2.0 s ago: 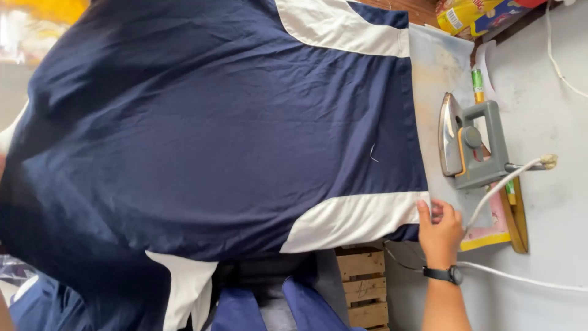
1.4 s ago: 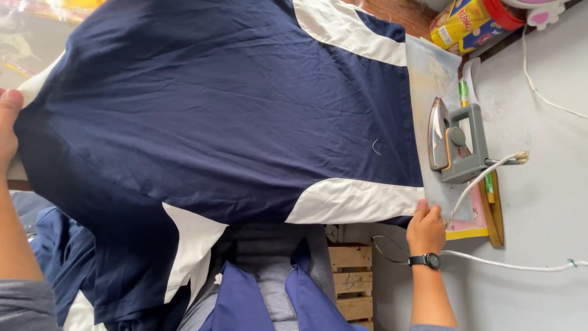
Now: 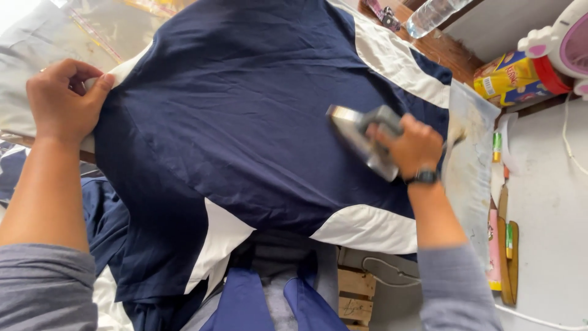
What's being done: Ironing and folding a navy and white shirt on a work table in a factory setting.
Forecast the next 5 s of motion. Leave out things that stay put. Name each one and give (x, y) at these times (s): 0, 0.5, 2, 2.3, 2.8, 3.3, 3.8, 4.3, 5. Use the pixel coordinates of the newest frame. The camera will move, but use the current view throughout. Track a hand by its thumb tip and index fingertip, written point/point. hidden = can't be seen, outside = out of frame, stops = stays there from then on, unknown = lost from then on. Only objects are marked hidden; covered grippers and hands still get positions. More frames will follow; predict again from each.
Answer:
navy and white shirt: (266, 129) (264, 128) (266, 144) (274, 128) (269, 129) (266, 135) (267, 131) (270, 117) (267, 119)
gray corded clothes iron: (372, 140) (451, 189) (322, 197) (281, 177) (316, 217) (437, 235) (314, 202) (205, 159) (430, 181)
left hand: (110, 76)/(98, 78) (101, 77)/(91, 78) (76, 190)/(89, 219) (101, 208)/(107, 218) (119, 215)/(110, 207) (127, 212)/(125, 207) (131, 210)/(128, 206) (130, 211)/(126, 207) (127, 209)/(123, 203)
right hand: (368, 133)/(403, 135) (456, 166)/(476, 192) (312, 185)/(354, 186) (269, 165)/(313, 161) (307, 209)/(348, 200) (438, 226)/(472, 241) (315, 186)/(350, 179) (182, 146)/(231, 133) (429, 150)/(451, 175)

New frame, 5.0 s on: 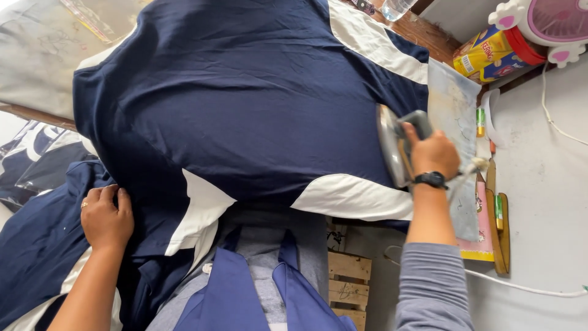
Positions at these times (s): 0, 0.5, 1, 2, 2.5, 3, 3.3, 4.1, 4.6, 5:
navy and white shirt: (253, 106) (252, 107) (252, 116) (276, 86) (291, 81) (289, 79) (301, 41) (282, 91) stops
gray corded clothes iron: (402, 145) (467, 176) (474, 179) stops
left hand: (120, 191)/(117, 186) (138, 195)/(124, 193) (76, 185)/(81, 193) (82, 28)/(73, 10) (136, 67)/(105, 70) (114, 35)/(107, 43) (55, 12)/(65, 2) (108, 68)/(94, 75) (252, 98)/(255, 101) (265, 114)/(266, 109)
right hand: (404, 122)/(429, 146) (479, 153)/(489, 182) (417, 223)/(426, 236) (441, 172)/(447, 169) (427, 158)/(431, 152) (434, 153)/(446, 142) (488, 125)/(506, 115) (435, 169)/(440, 166) (426, 164)/(434, 168) (443, 168)/(450, 168)

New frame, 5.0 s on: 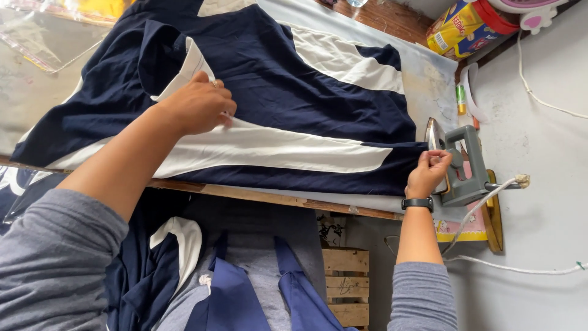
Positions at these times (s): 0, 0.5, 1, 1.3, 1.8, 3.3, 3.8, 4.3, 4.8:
left hand: (229, 124)/(231, 118) (246, 120)/(244, 114) (240, 109)/(235, 110) (252, 115)/(246, 113) (254, 111)/(250, 113) (353, 148)/(359, 144) (355, 185)/(362, 146) (354, 176)/(359, 149) (232, 108)/(234, 104)
right hand: (426, 154)/(432, 154) (401, 152)/(405, 136) (413, 168)/(411, 158) (414, 158)/(419, 148) (404, 135)/(404, 141) (392, 178)/(403, 166) (372, 189)/(374, 187) (393, 263)/(409, 236) (318, 169)/(318, 164)

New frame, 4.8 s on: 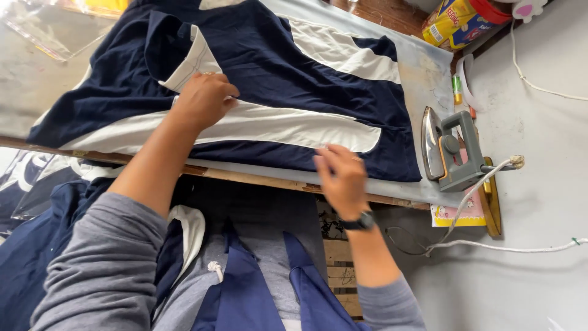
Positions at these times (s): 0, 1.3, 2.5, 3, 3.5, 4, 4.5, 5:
navy and white shirt: (241, 92) (246, 86) (246, 86) (246, 86) (263, 90) stops
gray corded clothes iron: (451, 148) (451, 148) (366, 131) (318, 130) (262, 136) (225, 140) (192, 125) (160, 125)
left hand: (233, 101)/(235, 98) (256, 154)/(252, 115) (256, 158)/(250, 109) (238, 150)/(236, 99) (77, 112)/(61, 111) (50, 94)/(45, 96) (51, 98)/(44, 102) (50, 97)/(43, 102)
right hand: (316, 157)/(317, 152) (394, 142)/(398, 134) (356, 129)/(388, 123) (309, 130)/(336, 113) (245, 142)/(276, 125) (212, 139)/(243, 118) (162, 127)/(201, 111) (126, 119)/(163, 109)

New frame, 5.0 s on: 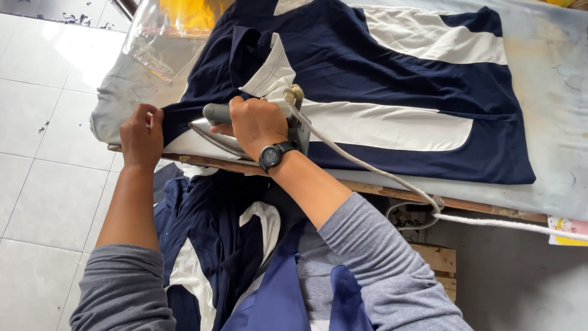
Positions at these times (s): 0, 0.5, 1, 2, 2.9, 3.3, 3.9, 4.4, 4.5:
gray corded clothes iron: (242, 131) (357, 127) (410, 151) (393, 132) (474, 146) (541, 151) (580, 151) stops
left hand: (159, 111)/(155, 114) (173, 111)/(164, 106) (296, 92)/(293, 92) (286, 86)/(278, 85) (323, 158)/(332, 106) (321, 160)/(330, 107) (261, 173)/(265, 138) (182, 156)/(197, 155) (181, 162)/(196, 163)
right hand: (214, 127)/(243, 115) (339, 125)/(374, 108) (404, 149)/(441, 133) (378, 121)/(415, 122) (473, 141)/(512, 138) (548, 115)/outside (505, 165)/(537, 164) (536, 167)/(554, 164) (544, 172)/(560, 173)

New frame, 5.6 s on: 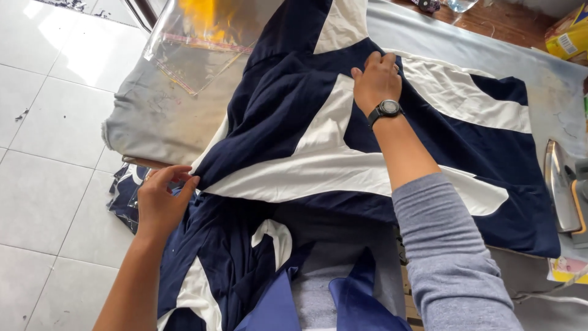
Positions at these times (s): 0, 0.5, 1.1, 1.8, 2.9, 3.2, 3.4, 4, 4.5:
navy and white shirt: (367, 143) (365, 141) (366, 139) (365, 138) (364, 130) (366, 129) (365, 130) (364, 128) (360, 124)
left hand: (195, 180)/(192, 172) (190, 181)/(189, 180) (193, 182)/(189, 172) (230, 162)/(225, 148) (235, 121)/(240, 105) (246, 154)/(250, 106) (237, 158)/(239, 105) (225, 172)/(243, 112) (229, 127)/(232, 103)
right hand: (354, 69)/(368, 67) (282, 53)/(286, 43) (293, 54)/(298, 25) (327, 84)/(329, 73) (335, 145)/(339, 142) (325, 163)/(330, 143) (319, 179)/(336, 144) (308, 199)/(304, 196) (340, 151)/(342, 147)

